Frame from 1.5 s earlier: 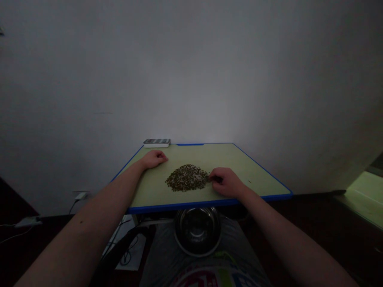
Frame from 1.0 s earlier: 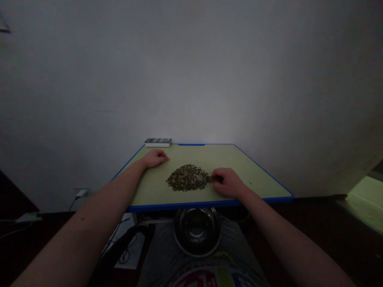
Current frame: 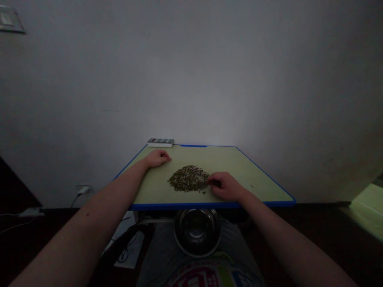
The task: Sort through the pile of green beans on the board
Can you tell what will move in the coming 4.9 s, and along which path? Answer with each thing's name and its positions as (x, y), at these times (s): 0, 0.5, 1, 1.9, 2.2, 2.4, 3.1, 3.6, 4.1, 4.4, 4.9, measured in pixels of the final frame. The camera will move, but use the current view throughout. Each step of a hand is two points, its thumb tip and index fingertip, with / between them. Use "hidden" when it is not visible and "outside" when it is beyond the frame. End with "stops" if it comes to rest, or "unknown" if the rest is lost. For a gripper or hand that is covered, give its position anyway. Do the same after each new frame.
small clear plastic scraper: (206, 182) (206, 183) (217, 191) (216, 184) (216, 182) (216, 179) (216, 178) (215, 180) (217, 180) (216, 180) (210, 184)
right hand: (215, 188)/(207, 186) (215, 188)/(207, 187) (227, 195)/(220, 192) (222, 187)/(216, 184) (222, 185)/(217, 183) (223, 183)/(218, 180) (225, 182)/(219, 180) (225, 184)/(218, 183) (225, 182)/(220, 180) (225, 183)/(219, 182) (220, 186)/(213, 186)

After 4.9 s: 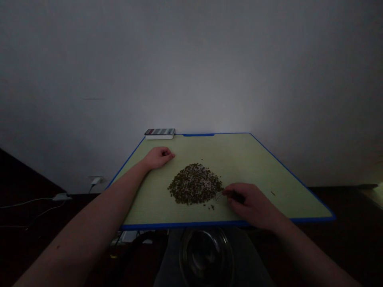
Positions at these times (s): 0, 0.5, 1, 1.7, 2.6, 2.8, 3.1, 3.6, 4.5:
small clear plastic scraper: (220, 195) (215, 201) (213, 204) (212, 212) (221, 209) (222, 202) (216, 202) (217, 199) (209, 195)
left hand: (175, 156)/(170, 159) (175, 156)/(170, 159) (175, 157)/(170, 159) (175, 157)/(170, 160) (175, 159)/(171, 160) (175, 159)/(170, 161) (174, 160)/(171, 161) (173, 161)/(170, 161) (167, 162)/(163, 165)
right hand: (233, 199)/(224, 198) (230, 203)/(220, 203) (225, 205)/(214, 202) (224, 214)/(208, 207) (230, 212)/(218, 201) (231, 207)/(220, 195) (227, 206)/(215, 196) (227, 205)/(214, 192) (222, 201)/(209, 191)

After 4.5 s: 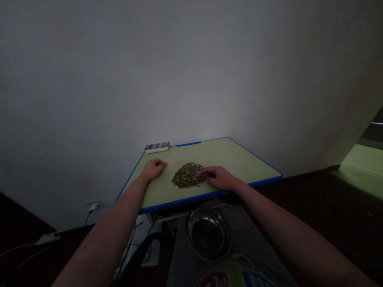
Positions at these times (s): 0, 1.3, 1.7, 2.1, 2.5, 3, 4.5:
small clear plastic scraper: (201, 177) (202, 186) (203, 185) (210, 170) (212, 177) (203, 187) (214, 181)
right hand: (211, 179)/(201, 175) (210, 186)/(199, 183) (210, 185)/(200, 180) (215, 173)/(211, 165) (217, 180)/(214, 176) (210, 197)/(203, 192) (222, 185)/(214, 183)

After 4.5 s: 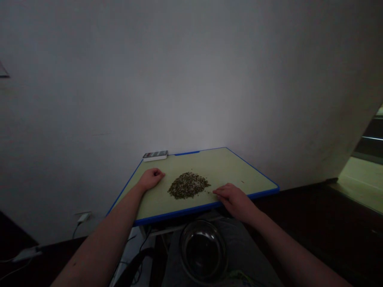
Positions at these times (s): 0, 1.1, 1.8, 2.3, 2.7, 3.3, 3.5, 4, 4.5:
small clear plastic scraper: (211, 192) (209, 196) (212, 191) (216, 187) (214, 190) (222, 176) (224, 180) (215, 179) (218, 180)
right hand: (219, 196)/(211, 194) (217, 202)/(208, 199) (220, 198)/(212, 194) (224, 192)/(216, 189) (222, 195)/(214, 193) (230, 180)/(223, 177) (231, 184)/(224, 182) (222, 182)/(217, 182) (224, 181)/(219, 179)

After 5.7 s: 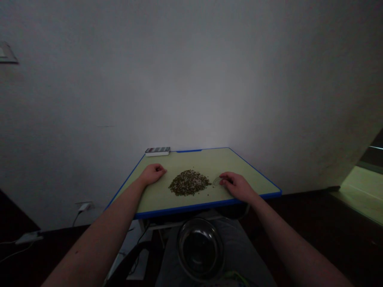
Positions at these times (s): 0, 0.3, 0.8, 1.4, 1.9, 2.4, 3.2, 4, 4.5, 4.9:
small clear plastic scraper: (217, 181) (218, 178) (216, 178) (218, 178) (216, 179) (217, 176) (217, 176) (225, 172) (216, 178) (213, 180)
right hand: (224, 181)/(219, 177) (225, 180)/(220, 175) (223, 179)/(218, 175) (225, 179)/(220, 175) (223, 179)/(217, 176) (223, 177)/(219, 173) (222, 177)/(219, 173) (228, 173)/(226, 170) (222, 179)/(218, 175) (219, 181)/(214, 178)

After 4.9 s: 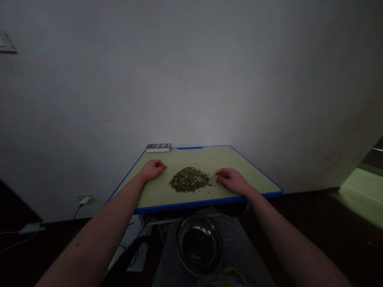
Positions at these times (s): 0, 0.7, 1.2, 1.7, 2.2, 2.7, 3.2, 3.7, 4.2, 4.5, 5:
small clear plastic scraper: (214, 178) (215, 183) (211, 186) (207, 192) (203, 195) (206, 185) (204, 180) (201, 184) stops
right hand: (220, 178)/(215, 175) (223, 182)/(218, 179) (218, 184)/(212, 180) (214, 190)/(209, 186) (211, 194)/(205, 190) (213, 186)/(208, 183) (211, 183)/(206, 180) (210, 186)/(203, 182) (208, 186)/(202, 183) stops

